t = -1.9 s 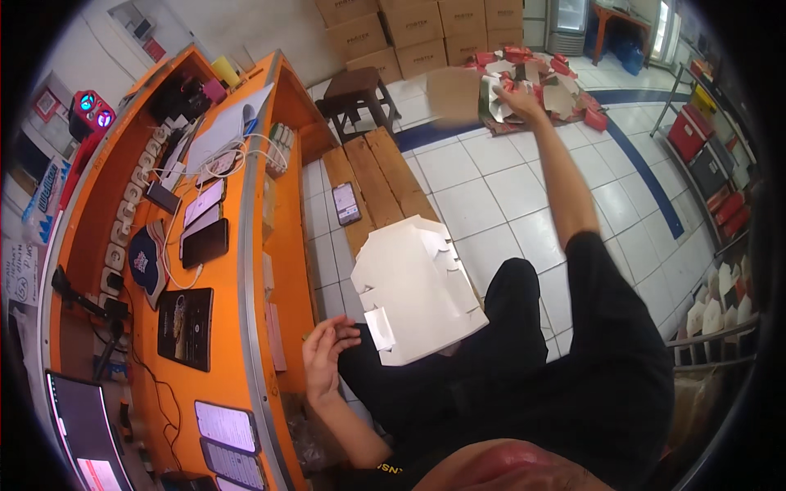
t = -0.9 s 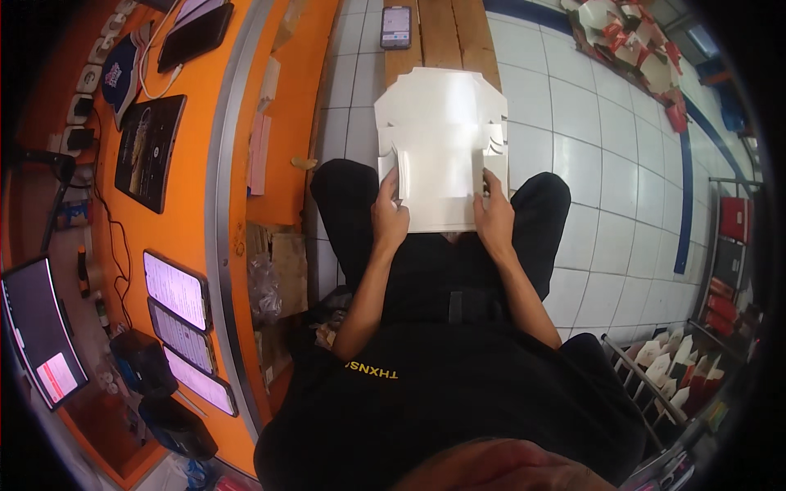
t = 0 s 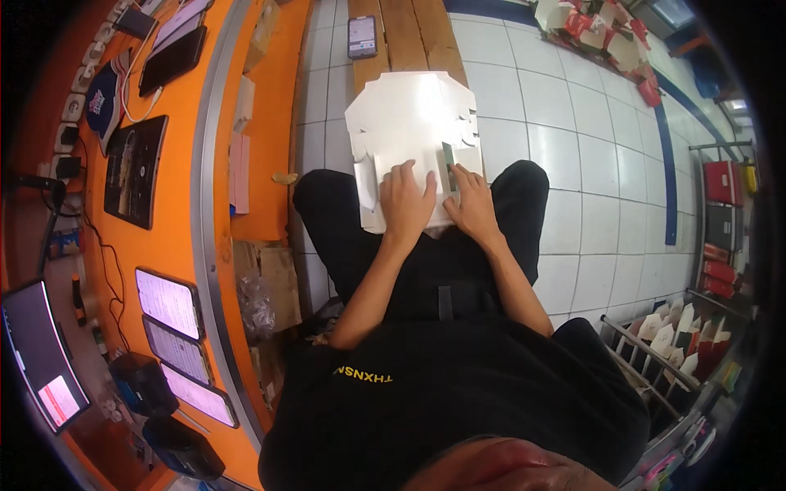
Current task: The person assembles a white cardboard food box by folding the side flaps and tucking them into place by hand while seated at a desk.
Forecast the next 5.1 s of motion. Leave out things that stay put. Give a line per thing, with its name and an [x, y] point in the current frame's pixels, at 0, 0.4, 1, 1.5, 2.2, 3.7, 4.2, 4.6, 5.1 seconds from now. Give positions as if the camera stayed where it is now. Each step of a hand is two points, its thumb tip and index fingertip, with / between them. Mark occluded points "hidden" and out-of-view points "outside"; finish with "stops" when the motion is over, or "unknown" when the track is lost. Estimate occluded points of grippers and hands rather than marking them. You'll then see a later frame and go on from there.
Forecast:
white cardboard food box: [413, 147] [412, 147] [413, 147] [402, 145] [410, 126] [413, 152] [407, 159] [405, 165] outside
left hand: [428, 178]/[415, 170] [439, 163]/[443, 164] [453, 183]/[452, 165] [394, 164]/[393, 166] [421, 160]/[415, 159] [441, 170]/[432, 163] [441, 164]/[441, 171] [421, 171]/[428, 174] [314, 172]/[337, 164]
right hand: [450, 200]/[454, 166] [481, 200]/[492, 191] [460, 174]/[466, 170] [470, 178]/[471, 167] [429, 186]/[434, 187] [471, 136]/[475, 139] [449, 163]/[455, 168] [447, 166]/[443, 156] [552, 27]/[561, 36]

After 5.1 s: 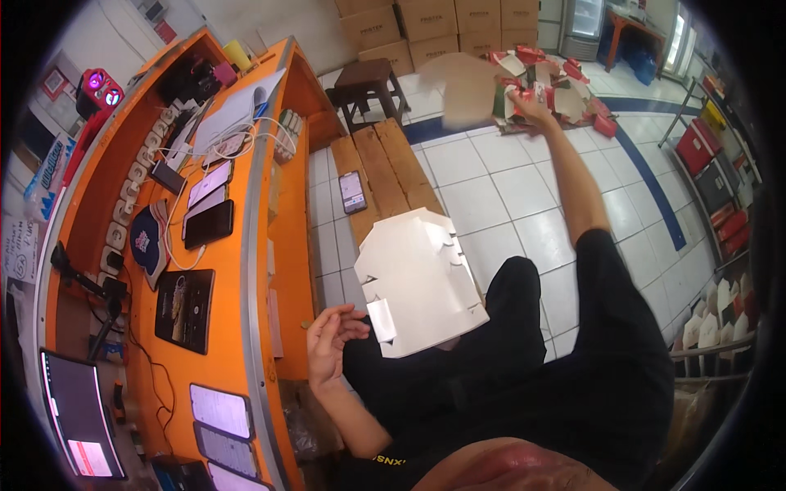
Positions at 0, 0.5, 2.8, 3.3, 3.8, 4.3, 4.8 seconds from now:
white cardboard food box: [419, 281] [417, 282] [416, 282] [408, 275] [410, 271] [403, 283] [390, 275]
left hand: [333, 314]/[349, 305] [400, 323]/[370, 319] [445, 289]/[445, 291] [448, 285]/[447, 280] [432, 294]/[429, 282] [398, 298]/[403, 299] [404, 289]/[403, 291]
right hand: [491, 129]/[504, 131] [461, 302]/[478, 282] [463, 304]/[460, 279] [470, 300]/[468, 292] [460, 291]/[463, 284] [467, 292]/[463, 281] [427, 328]/[427, 321]

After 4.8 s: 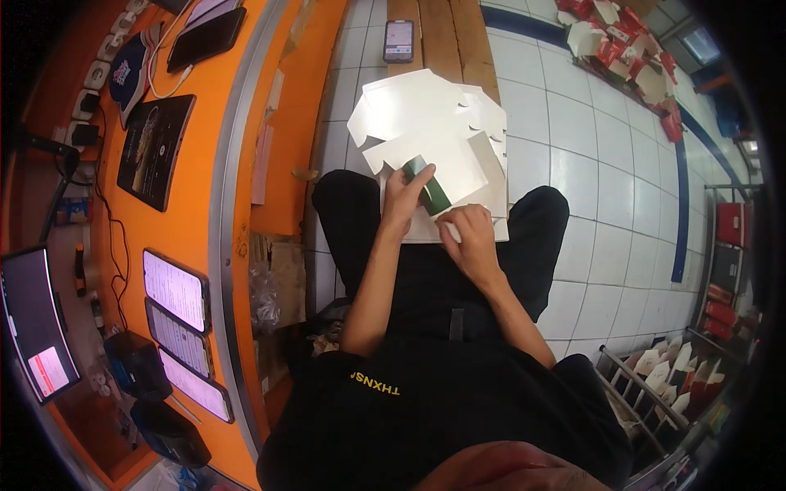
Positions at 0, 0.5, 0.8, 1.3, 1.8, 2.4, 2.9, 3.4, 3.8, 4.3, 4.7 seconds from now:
white cardboard food box: [421, 145] [427, 142] [442, 139] [447, 163] [455, 166] [434, 167] [430, 173] [430, 179] [429, 177] [434, 171] [423, 198]
left hand: [430, 167]/[426, 168] [434, 169]/[434, 173] [434, 174]/[436, 177] [410, 175]/[408, 174] [417, 185]/[414, 186] [481, 193]/[468, 192] [466, 179]/[465, 189] [466, 177]/[466, 181] [408, 234]/[396, 219] [404, 223]/[399, 223] [371, 243]/[359, 226]
right hand: [444, 223]/[448, 215] [460, 209]/[467, 215] [451, 212]/[457, 210] [432, 208]/[432, 195] [462, 179]/[470, 159] [484, 164]/[487, 176] [477, 165]/[479, 175] [470, 182]/[477, 184] [470, 233]/[475, 218] [473, 210]/[482, 186] [472, 185]/[461, 181]

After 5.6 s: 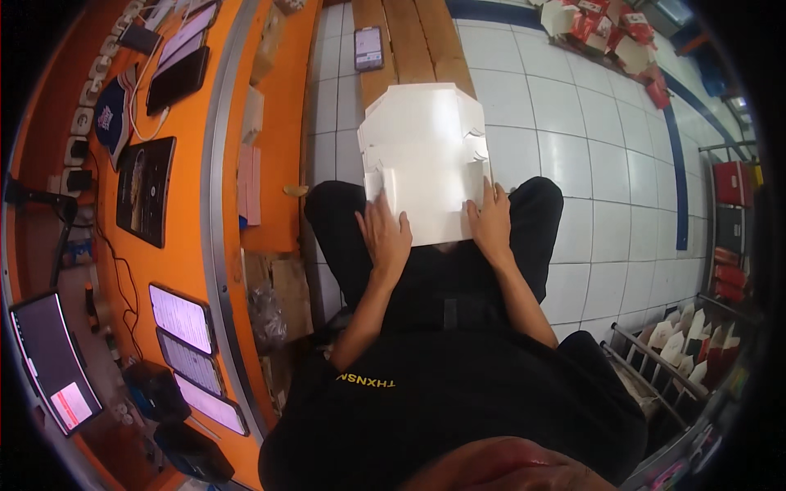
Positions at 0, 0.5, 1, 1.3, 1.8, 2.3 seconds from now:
left hand: [400, 213]/[380, 193] [392, 221]/[395, 188] [408, 232]/[396, 201] [438, 185]/[428, 180] [452, 169]/[456, 165] [460, 170]/[464, 167]
right hand: [473, 201]/[489, 177] [453, 215]/[459, 183] [445, 208]/[461, 166] [453, 207]/[462, 167] [480, 203]/[490, 190] [480, 189]/[478, 182]

